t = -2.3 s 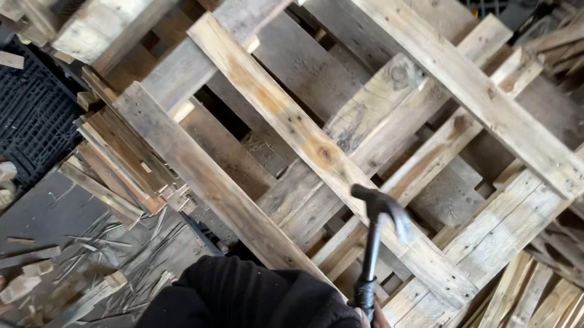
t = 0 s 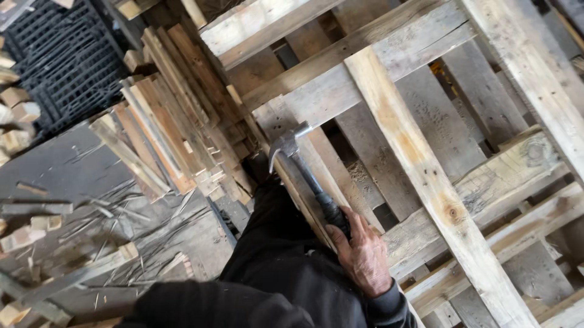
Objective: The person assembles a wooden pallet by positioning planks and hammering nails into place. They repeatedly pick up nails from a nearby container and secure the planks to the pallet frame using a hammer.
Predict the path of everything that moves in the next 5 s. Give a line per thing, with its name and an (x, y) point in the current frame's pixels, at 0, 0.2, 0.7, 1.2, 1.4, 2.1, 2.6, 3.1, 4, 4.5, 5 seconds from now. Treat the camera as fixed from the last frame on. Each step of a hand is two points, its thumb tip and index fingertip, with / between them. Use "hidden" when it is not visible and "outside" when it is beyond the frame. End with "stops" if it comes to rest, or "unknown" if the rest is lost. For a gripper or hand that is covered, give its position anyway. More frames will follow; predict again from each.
claw hammer: (310, 182) (309, 179) (288, 94) (233, 1) (199, 26) (199, 26) (199, 26) (199, 26) hidden hidden hidden
pale plank with orange knot and stains: (454, 217) (454, 217) (454, 217) (454, 217) (454, 217) (420, 230) (481, 207) (479, 193) (496, 199) (510, 221) (528, 256)
right hand: (330, 230)/(342, 208) (334, 231)/(345, 210) (297, 170)/(311, 145) (316, 180)/(316, 179) (309, 181)/(311, 186) outside outside outside outside outside outside

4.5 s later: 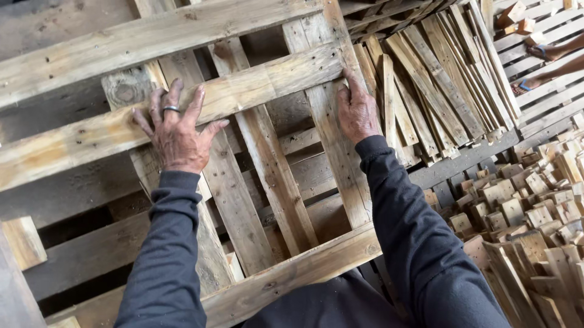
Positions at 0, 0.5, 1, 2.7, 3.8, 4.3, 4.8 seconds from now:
pale plank with orange knot and stains: (169, 114) (109, 106) stops
tan plank with grey end: hidden hidden hidden (404, 138) (397, 133) (416, 132) (395, 147)
yellow plank with orange end: hidden hidden hidden hidden hidden (410, 134) (391, 149)
grey-brown weathered plank: hidden hidden hidden hidden hidden (405, 136) (388, 148)
narrow pale wooden plank: (389, 100) (389, 100) (389, 100) (378, 149) (381, 143) (403, 138) (361, 124)
left hand: (228, 130)/(202, 95) (281, 162)/(261, 132) (405, 248)/(406, 226) (392, 166)/(378, 168) (392, 162)/(387, 163) (413, 180)/(409, 181) (389, 173)/(382, 181)
right hand: (341, 83)/(344, 62) (355, 128)/(357, 109) (394, 280)/(390, 273) (396, 142)/(410, 123) (396, 160)/(410, 152) (423, 174)/(405, 175) (398, 179)/(390, 177)

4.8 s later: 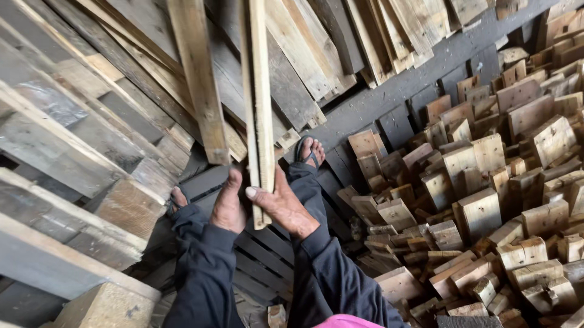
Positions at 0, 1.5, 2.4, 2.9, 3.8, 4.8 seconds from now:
tan plank with grey end: (265, 91) (276, 91) (252, 233) hidden hidden hidden
yellow plank with orange end: (258, 96) (267, 105) (251, 279) outside hidden hidden
grey-brown weathered plank: (249, 96) (264, 101) hidden hidden hidden hidden
left hand: (239, 173)/(257, 159) (294, 279)/(298, 221) outside/(210, 300) outside unknown
right hand: (253, 191)/(263, 159) (302, 196)/(290, 179) (249, 220)/(244, 202) unknown

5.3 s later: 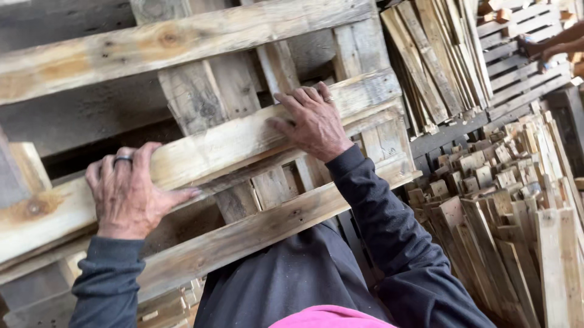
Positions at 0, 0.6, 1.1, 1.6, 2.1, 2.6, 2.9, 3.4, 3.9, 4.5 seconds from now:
pale plank with orange knot and stains: (169, 41) (169, 41) (169, 41) (169, 41) (169, 41) (165, 47) (164, 12) (160, 18) (165, 47) (170, 25)
tan plank with grey end: (210, 153) (240, 207) (226, 174) (218, 161) (201, 115) stops
yellow plank with orange end: (214, 175) (246, 176) (272, 176) stops
left hand: (198, 198)/(155, 146) (213, 254)/(178, 206) (182, 177)/(162, 145) (190, 194)/(177, 159) (173, 115)/(142, 78) (126, 107)/(108, 67) (90, 43)/(66, 30) (118, 70)/(68, 10) (150, 96)/(122, 48) (260, 59)/(241, 9)
right hand: (266, 125)/(273, 102) (301, 216)/(300, 166) (304, 85)/(310, 74) (376, 96)/(379, 98) (370, 59)/(370, 60) (366, 29)/(367, 20) (360, 7)/outside (353, 10)/(359, 1) (354, 13)/(356, 11) (352, 3)/outside

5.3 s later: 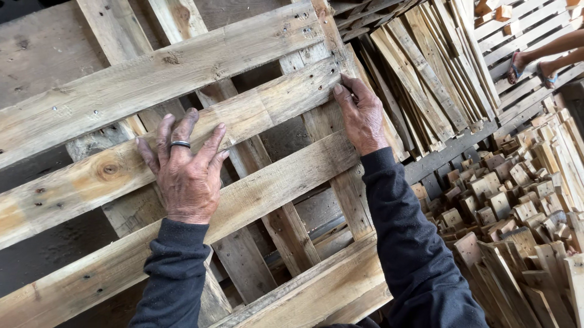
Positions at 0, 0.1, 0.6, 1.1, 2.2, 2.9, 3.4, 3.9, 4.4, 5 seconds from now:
tan plank with grey end: (182, 228) (182, 228) (182, 228) (171, 226) (161, 235) stops
yellow plank with orange end: (287, 305) (287, 305) (287, 305) (287, 305) (287, 305) outside (200, 277) (191, 280) stops
grey-brown weathered plank: hidden hidden hidden hidden hidden hidden (231, 322) (231, 322) (231, 322) (240, 298)
left hand: (228, 159)/(226, 132) (227, 158)/(225, 133) (233, 155)/(218, 123) (203, 239)/(181, 211) (251, 322)/(235, 289) outside (226, 268)/(206, 242) (220, 264)/(198, 240) (256, 305)/(234, 281) (248, 297)/(244, 277)
right hand: (335, 88)/(339, 78) (335, 89)/(339, 80) (341, 83)/(342, 75) (359, 142)/(363, 133) (395, 178)/(390, 165) (397, 243)/(404, 230) (363, 166)/(366, 155) (369, 172)/(369, 160) (413, 173)/(403, 177) (410, 210)/(406, 192)

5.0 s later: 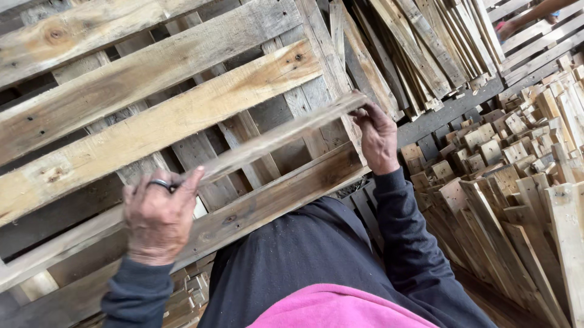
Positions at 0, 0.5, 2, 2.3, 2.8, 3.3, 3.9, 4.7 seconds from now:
tan plank with grey end: (100, 93) (100, 93) (100, 93) (100, 93) (100, 93) (100, 93) (102, 94) (115, 99)
yellow plank with orange end: (132, 138) (132, 138) (132, 138) (129, 139) (134, 147) (135, 145) (143, 153) (143, 153)
grey-brown weathered plank: (187, 180) (175, 189) (173, 196) stops
left hand: (200, 189)/(197, 170) (223, 193)/(204, 161) (182, 165)/(151, 140) (179, 158)/(155, 128) (181, 165)/(158, 135) (178, 153)/(144, 118) (144, 119)/(114, 93) (158, 56)/(122, 19)
right hand: (362, 110)/(360, 94) (351, 116)/(349, 110) (339, 83)/(337, 79) (321, 73)/(323, 75) (328, 85)/(329, 83) (332, 70)/(332, 64) (309, 34)/(312, 39) outside

